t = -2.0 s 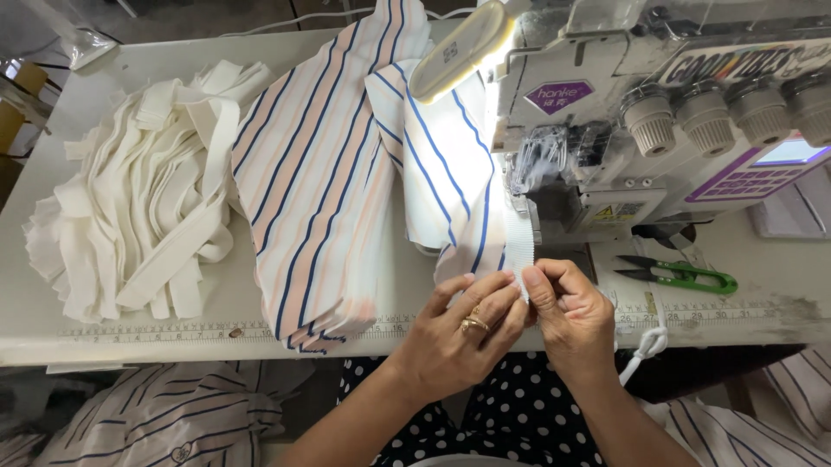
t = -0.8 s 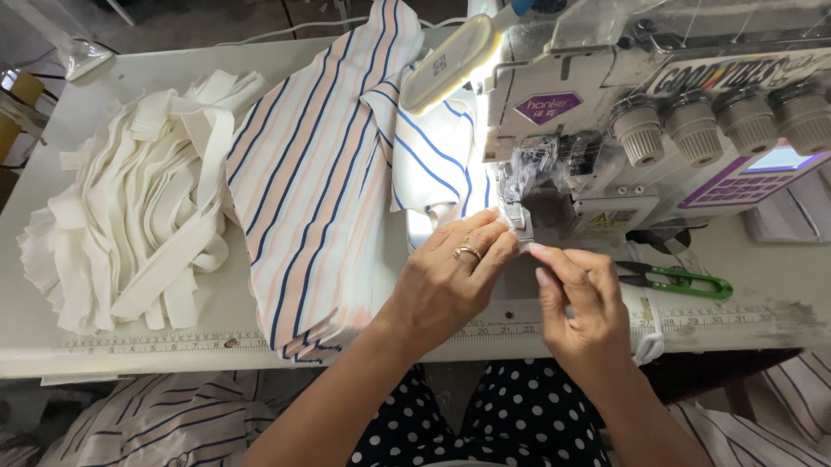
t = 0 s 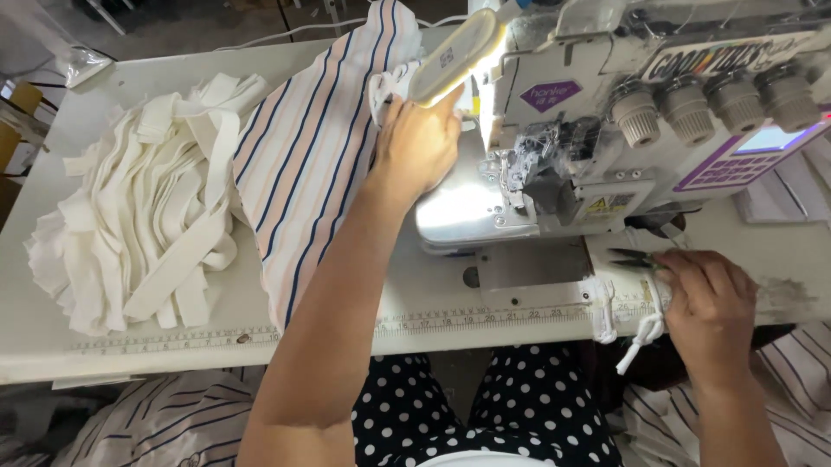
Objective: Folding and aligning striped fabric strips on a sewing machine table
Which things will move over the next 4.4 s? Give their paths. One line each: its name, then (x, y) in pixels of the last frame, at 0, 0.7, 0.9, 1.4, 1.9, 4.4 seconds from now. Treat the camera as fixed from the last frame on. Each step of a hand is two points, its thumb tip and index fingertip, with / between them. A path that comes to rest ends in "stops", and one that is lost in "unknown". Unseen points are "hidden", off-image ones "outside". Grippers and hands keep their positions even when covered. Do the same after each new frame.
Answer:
striped fabric piece with white trim: (413, 93) (399, 177) (397, 179) (391, 191) (457, 301) hidden
green thread snips: (653, 263) (507, 265) (539, 284) (616, 281) (665, 251) (665, 251)
pink and navy striped fabric piece: (309, 162) (309, 162) (309, 162) (309, 162) (309, 162) (367, 132)
left hand: (452, 120)/(458, 86) (445, 273)/(447, 245) (447, 275)/(442, 259) (424, 312)/(424, 289) (471, 438)/(500, 417) (324, 8)/outside
right hand: (672, 265)/(662, 262) (493, 271)/(507, 249) (515, 284)/(528, 261) (589, 279)/(606, 255) (485, 326)/(475, 311) (577, 273)/(560, 272)

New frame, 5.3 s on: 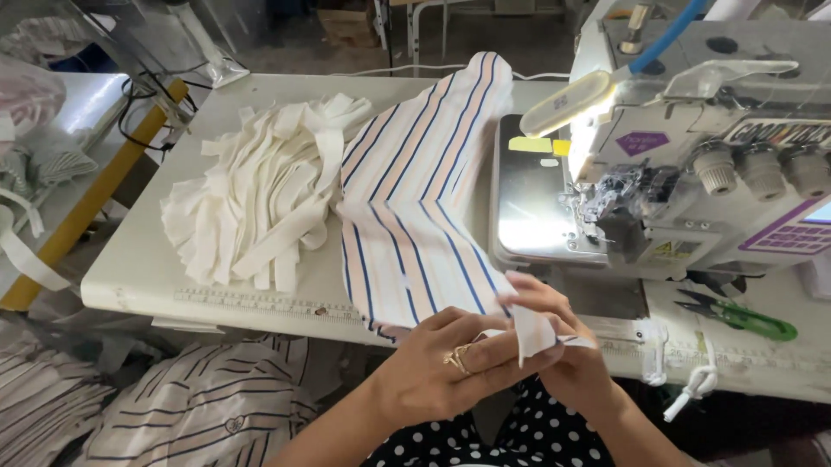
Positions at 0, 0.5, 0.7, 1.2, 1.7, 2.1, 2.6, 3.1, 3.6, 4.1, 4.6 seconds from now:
pink and navy striped fabric piece: (422, 259) (555, 320) (569, 298) (558, 277) (523, 305) (535, 294) stops
white ribbed fabric strip: (283, 233) (283, 233) (283, 233) (283, 233) (283, 233) (295, 215) (334, 202) (526, 320) (558, 296) (559, 302) (553, 302)
left hand: (510, 364)/(545, 349) (558, 269)/(552, 239) (560, 253)/(550, 226) (552, 232)/(543, 204) (446, 317)/(463, 289) (316, 195)/(319, 188) (363, 196)/(360, 196) (484, 336)/(498, 302) (479, 262)/(471, 240) (515, 225)/(515, 218) (520, 216)/(519, 215)
right hand: (520, 336)/(514, 314) (581, 318)/(566, 323) (582, 304)/(568, 298) (581, 294)/(569, 295) (562, 389)/(560, 370) (591, 388)/(584, 370) (559, 377)/(528, 367) (566, 332)/(548, 324) (630, 343)/(614, 337) (605, 392)/(588, 387) (587, 407)/(578, 407)

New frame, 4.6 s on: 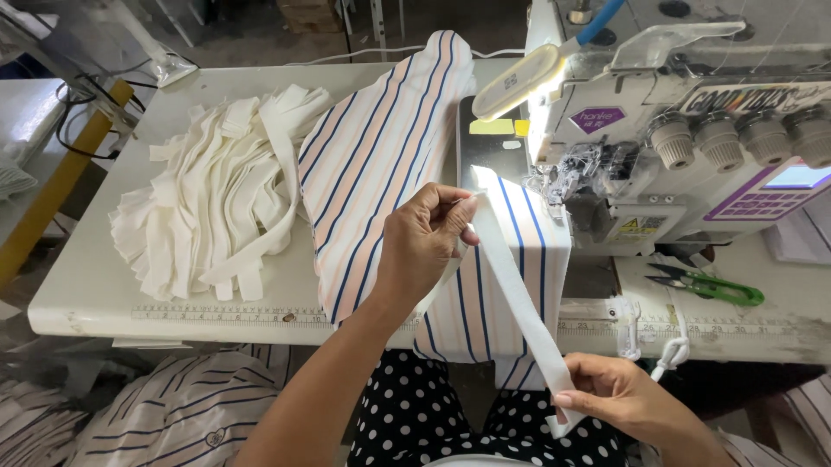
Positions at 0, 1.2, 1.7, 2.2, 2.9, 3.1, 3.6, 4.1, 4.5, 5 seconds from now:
pink and navy striped fabric piece: (500, 292) (501, 298) (506, 305) (507, 306) (519, 309) (518, 304) (519, 299) (512, 297) (488, 286) (460, 300)
white ribbed fabric strip: (517, 292) (545, 277) (544, 284) (546, 287) (548, 298) (546, 294) (549, 290) (543, 286) (536, 291) (462, 319)
left hand: (474, 207)/(475, 204) (534, 216)/(529, 217) (540, 228)/(531, 227) (547, 228)/(529, 228) (543, 266)/(554, 236) (546, 252)/(552, 227) (545, 247)/(551, 225) (534, 238)/(540, 219) (537, 357)/(519, 306) (354, 422)/(360, 401)
right hand: (558, 394)/(549, 394) (551, 284)/(555, 294) (550, 296)/(554, 313) (551, 297)/(556, 313) (555, 275)/(560, 237) (558, 286)/(563, 251) (558, 286)/(564, 249) (559, 280)/(561, 247) (536, 408)/(522, 385) (448, 433)/(417, 419)

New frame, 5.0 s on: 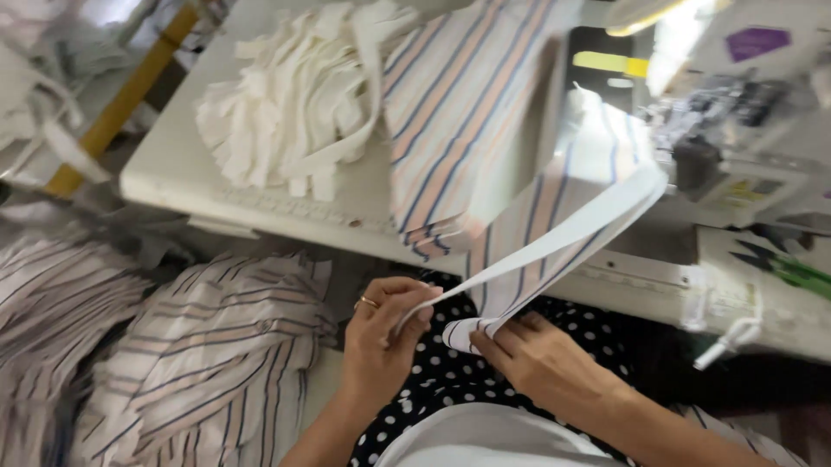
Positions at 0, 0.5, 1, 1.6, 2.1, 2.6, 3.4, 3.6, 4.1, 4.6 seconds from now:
pink and navy striped fabric piece: (552, 221) (520, 241) (497, 242) (522, 233) (563, 267) (572, 239) (557, 233) (553, 242) (562, 252) (564, 255)
white ribbed fabric strip: (552, 237) (513, 258) (509, 253) (514, 254) (607, 308) (611, 275) (596, 270) (594, 275) (602, 293) (603, 296)
left hand: (427, 312)/(439, 293) (358, 313)/(362, 304) (343, 314)/(364, 303) (345, 349)/(360, 340) (530, 441)/(550, 442) (546, 408)/(536, 399) (544, 408)/(534, 393) (543, 412)/(534, 407) (525, 445)/(535, 450) (529, 449)/(532, 450)
right hand: (501, 352)/(474, 333) (370, 357)/(363, 346) (371, 320)/(377, 311) (418, 358)/(419, 332) (651, 214)/(634, 214) (659, 213)/(649, 224) (593, 301)/(594, 301) (580, 334)/(577, 332) (610, 309)/(600, 306) (628, 248)/(625, 247)

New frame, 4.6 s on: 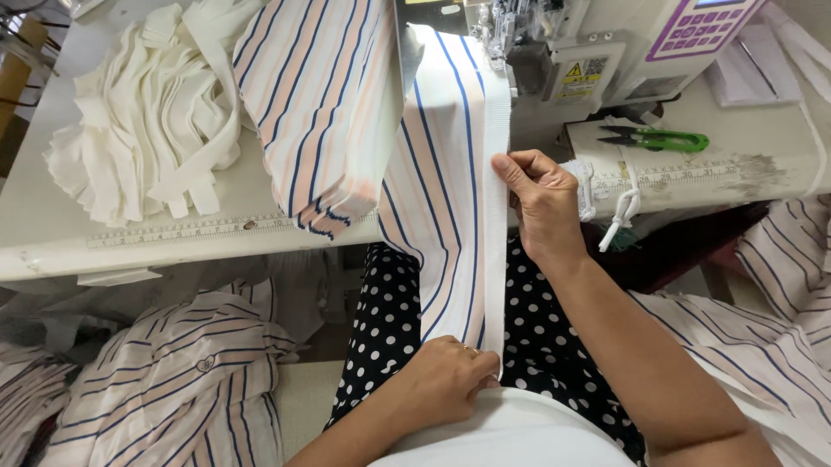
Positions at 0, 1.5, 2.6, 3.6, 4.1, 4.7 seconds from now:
pink and navy striped fabric piece: (448, 188) (457, 208) (466, 168) (444, 92) (435, 57) (438, 39)
white ribbed fabric strip: (495, 214) (504, 232) (517, 176) (507, 99) (496, 60) (500, 63)
left hand: (479, 382)/(481, 381) (485, 401)/(497, 406) (413, 198)/(420, 203) (394, 63)/(395, 76) (402, 13)/(394, 27) (455, 141)/(471, 139)
right hand: (496, 160)/(495, 160) (513, 282)/(505, 271) (535, 291)/(526, 285) (517, 161)/(514, 161) (499, 98)/(505, 98) (520, 100)/(526, 75)

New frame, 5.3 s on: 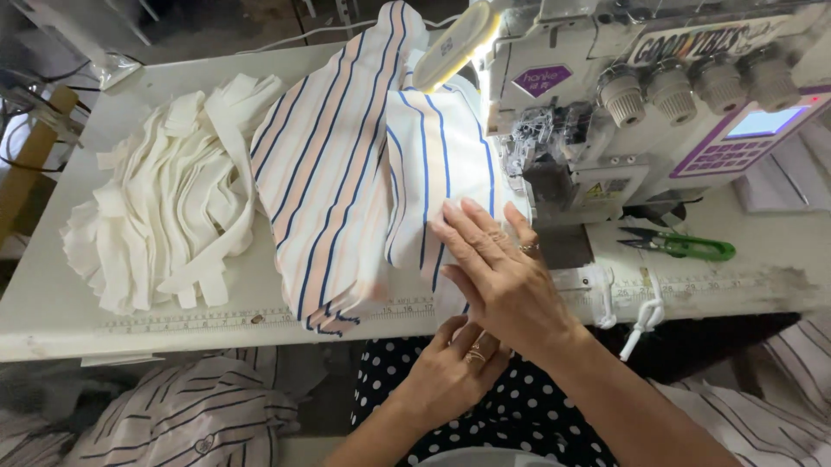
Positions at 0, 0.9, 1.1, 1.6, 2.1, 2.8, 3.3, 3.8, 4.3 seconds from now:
pink and navy striped fabric piece: (441, 175) (459, 199) (458, 196) (462, 196) (463, 203) stops
white ribbed fabric strip: (509, 201) (521, 246) (519, 248) (522, 246) (523, 252) (522, 263) (522, 254) (523, 256) (520, 245)
left hand: (503, 352)/(507, 346) (507, 366)/(511, 361) (505, 369)/(511, 358) (505, 373)/(512, 358) (516, 388)/(521, 370) (527, 405)/(531, 394) (516, 394)/(522, 380) (525, 404)/(527, 389) (520, 394)/(524, 385)
right hand: (448, 267)/(442, 226) (519, 312)/(534, 277) (515, 328)/(524, 287) (517, 344)/(522, 317) (523, 289)/(527, 263) (517, 226)/(555, 271) (517, 271)/(526, 300) (525, 285)/(534, 318) (525, 323)/(515, 304)

